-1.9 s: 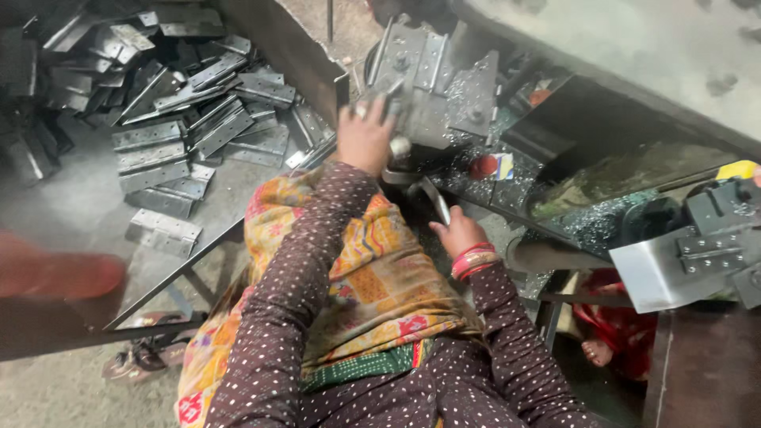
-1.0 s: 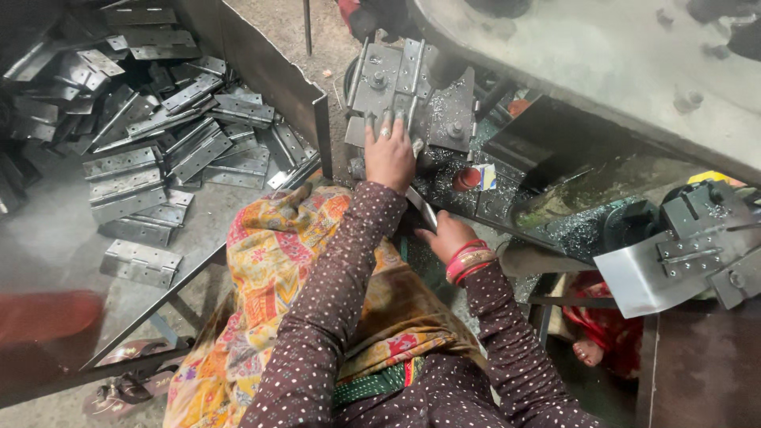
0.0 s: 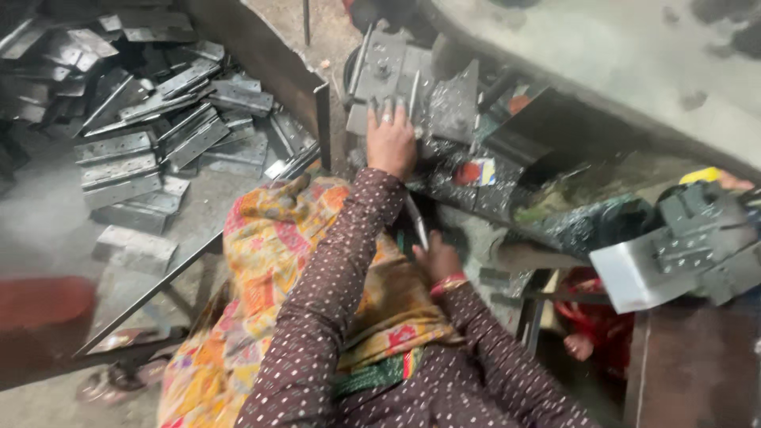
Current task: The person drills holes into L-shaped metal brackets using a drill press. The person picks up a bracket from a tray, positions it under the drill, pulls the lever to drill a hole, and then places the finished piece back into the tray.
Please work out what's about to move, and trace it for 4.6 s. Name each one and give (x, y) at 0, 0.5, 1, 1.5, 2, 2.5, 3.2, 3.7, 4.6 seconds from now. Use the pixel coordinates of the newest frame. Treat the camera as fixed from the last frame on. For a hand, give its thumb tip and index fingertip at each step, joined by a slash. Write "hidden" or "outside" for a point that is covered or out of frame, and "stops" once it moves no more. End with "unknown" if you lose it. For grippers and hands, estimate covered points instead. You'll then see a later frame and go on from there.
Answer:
curved steel lever handle: (416, 220) (413, 214) (418, 212) (416, 208) (421, 204) (430, 202) (430, 202) (430, 202) (415, 213)
steel hinge bracket: (411, 95) (410, 78) (415, 77) (415, 65) (415, 67) (416, 107) (418, 111) (410, 122) (410, 108)
left hand: (408, 132)/(403, 117) (407, 114)/(404, 104) (410, 120)/(408, 109) (408, 99)/(406, 91) (408, 107)/(405, 102) (403, 146)/(401, 137) (414, 127)/(413, 121) (416, 150)/(400, 128) (403, 139)/(400, 123)
right hand: (414, 247)/(432, 236) (412, 238)/(433, 227) (416, 240)/(436, 231) (415, 239)/(435, 228) (418, 234)/(439, 225) (430, 200)/(453, 183) (444, 193)/(480, 174) (435, 193)/(464, 176) (415, 237)/(433, 232)

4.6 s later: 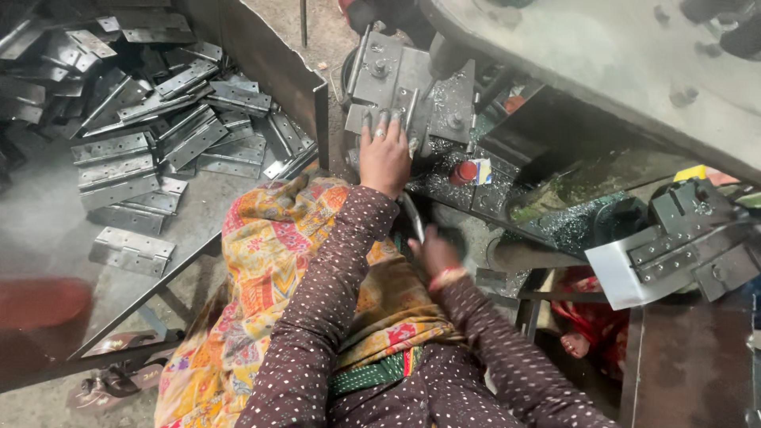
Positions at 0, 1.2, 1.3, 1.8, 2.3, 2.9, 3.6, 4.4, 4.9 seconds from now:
steel hinge bracket: (409, 113) (413, 81) (414, 80) (413, 73) (416, 66) stops
steel hinge bracket: (117, 182) (117, 182) (117, 182) (117, 182) (117, 182) (143, 173) (153, 221) (385, 120) (406, 138)
left hand: (402, 143)/(399, 127) (414, 122)/(405, 110) (410, 126)/(405, 116) (412, 116)/(414, 115) (187, 170)/(185, 164) (136, 175)/(136, 167) (165, 232)/(164, 226) (381, 141)/(385, 116) (400, 168)/(396, 146)
right hand: (412, 241)/(430, 236) (411, 243)/(425, 238) (412, 241)/(428, 233) (416, 246)/(431, 235) (416, 230)/(439, 227) (425, 226)/(447, 224) (424, 233)/(444, 229) (420, 229)/(442, 218) (417, 230)/(439, 222)

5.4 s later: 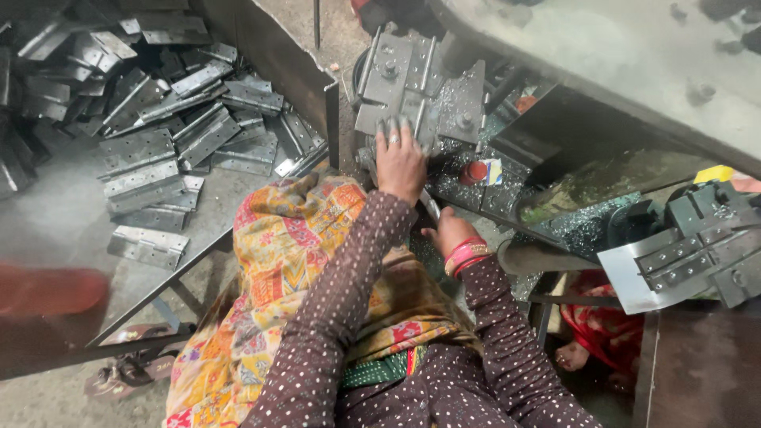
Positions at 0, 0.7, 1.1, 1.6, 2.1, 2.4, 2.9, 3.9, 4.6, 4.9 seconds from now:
curved steel lever handle: (429, 204) (431, 198) (429, 208) (422, 218) (417, 222) (425, 200) (423, 206) (427, 206) (418, 218) (427, 201)
steel hinge bracket: (417, 119) (418, 106) (418, 94) (417, 91) (419, 81) (422, 80) (419, 77) (408, 125) (415, 112) (417, 100)
left hand: (419, 151)/(407, 133) (416, 140)/(408, 126) (414, 127)/(407, 115) (415, 129)/(406, 114) (416, 121)/(410, 107) (416, 116)/(412, 109) (414, 118)/(411, 107) (403, 141)/(399, 118) (409, 139)/(405, 121) (419, 127)/(408, 108)
right hand: (425, 231)/(449, 220) (427, 225)/(449, 216) (422, 235)/(444, 222) (418, 238)/(435, 231) (413, 246)/(430, 238) (422, 227)/(447, 216) (424, 230)/(444, 221) (441, 202)/(470, 187) (409, 251)/(431, 232) (422, 230)/(447, 215)

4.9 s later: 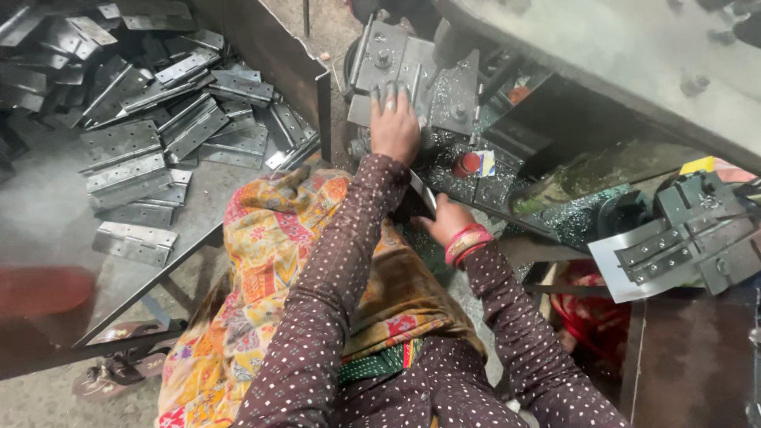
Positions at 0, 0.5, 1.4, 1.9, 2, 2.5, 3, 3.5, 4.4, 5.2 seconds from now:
curved steel lever handle: (423, 194) (421, 191) (421, 217) (433, 202) (432, 202) (443, 203) (442, 209) (436, 202) (433, 204) (427, 212)
steel hinge bracket: (413, 93) (415, 78) (414, 62) (432, 59) (432, 59) (432, 59) (432, 59) (432, 59) (432, 59) hidden
steel hinge bracket: (128, 182) (128, 182) (128, 182) (128, 182) (129, 190) (184, 209) (217, 166) (396, 106) (424, 108) (425, 88)
left hand: (415, 120)/(403, 101) (409, 117)/(405, 101) (413, 100)/(414, 92) (175, 163)/(170, 155) (162, 197)/(130, 171) (199, 207)/(195, 205) (225, 186)/(218, 171) (390, 123)/(393, 105) (421, 137)/(417, 121) (427, 120)/(418, 102)
right hand: (418, 223)/(442, 208) (416, 223)/(440, 211) (416, 240)/(433, 235) (429, 228)/(451, 220) (428, 226)/(451, 218) (441, 223)/(461, 221) (435, 226)/(453, 219) (432, 224)/(452, 221) (429, 232)/(450, 224) (423, 239)/(439, 230)

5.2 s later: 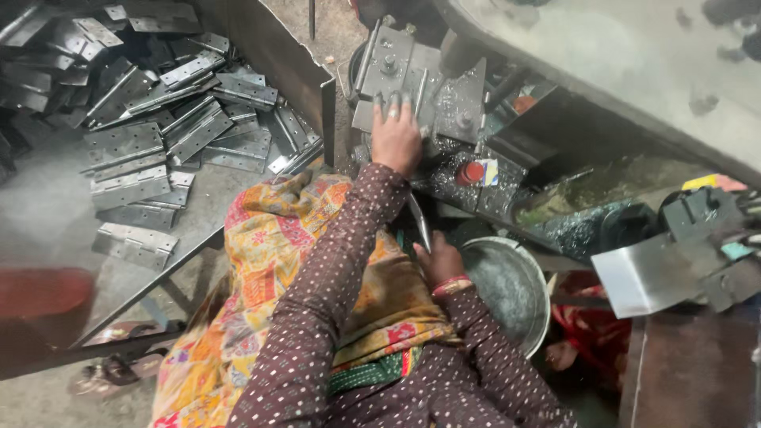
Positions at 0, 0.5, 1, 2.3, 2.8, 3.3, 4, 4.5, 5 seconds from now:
curved steel lever handle: (420, 219) (418, 218) (420, 208) (426, 203) stops
steel hinge bracket: (419, 95) (423, 77) (423, 65) (400, 115) (417, 114) (415, 109) (415, 99) (420, 85) (418, 79)
left hand: (420, 127)/(411, 109) (419, 118)/(415, 105) (417, 104)/(411, 98) (416, 133)/(414, 120) (421, 144)/(411, 122) (408, 139)/(405, 124) (413, 124)/(406, 107) (414, 122)/(409, 112) (411, 126)/(410, 115)
right hand: (415, 245)/(431, 236) (412, 244)/(431, 236) (414, 235)/(438, 225) (447, 204)/(475, 188) (435, 212)/(458, 198) (418, 233)/(444, 217) stops

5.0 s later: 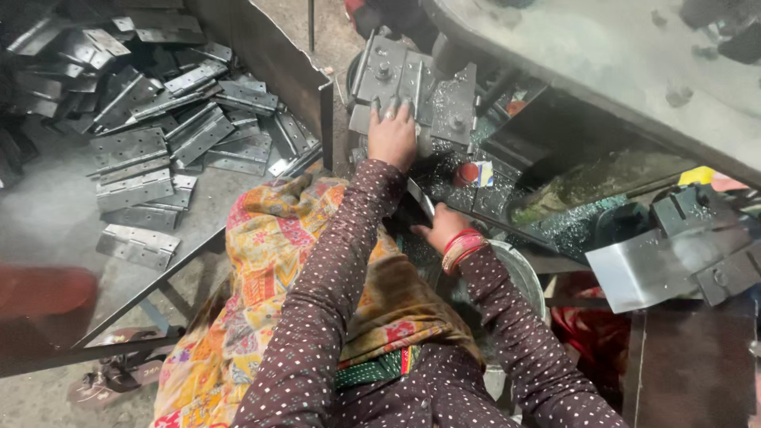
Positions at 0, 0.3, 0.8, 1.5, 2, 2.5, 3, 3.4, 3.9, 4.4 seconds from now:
curved steel lever handle: (421, 199) (415, 219) (417, 213) (413, 208) (440, 208) (425, 213) (423, 209) (423, 211) (422, 206) (428, 199)
steel hinge bracket: (415, 81) (418, 82) (421, 66) stops
steel hinge bracket: (138, 246) (138, 246) (138, 246) (113, 254) (134, 238) (213, 188) (412, 121) (415, 106) (414, 106) (416, 94)
left hand: (409, 126)/(408, 116) (409, 123)/(407, 115) (416, 104)/(413, 97) (136, 219)/(105, 215) (163, 225)/(158, 212) (232, 181)/(241, 167) (413, 162)/(411, 140) (407, 145)/(405, 129) (408, 149)/(406, 135) (413, 128)/(408, 119)
right hand: (416, 230)/(442, 216) (413, 246)/(430, 237) (416, 244)/(435, 234) (416, 231)/(440, 223) (433, 227)/(456, 222) (420, 234)/(440, 228) (416, 235)/(440, 227) (420, 237)/(439, 230) (421, 236)/(441, 229) (425, 224)/(448, 214)

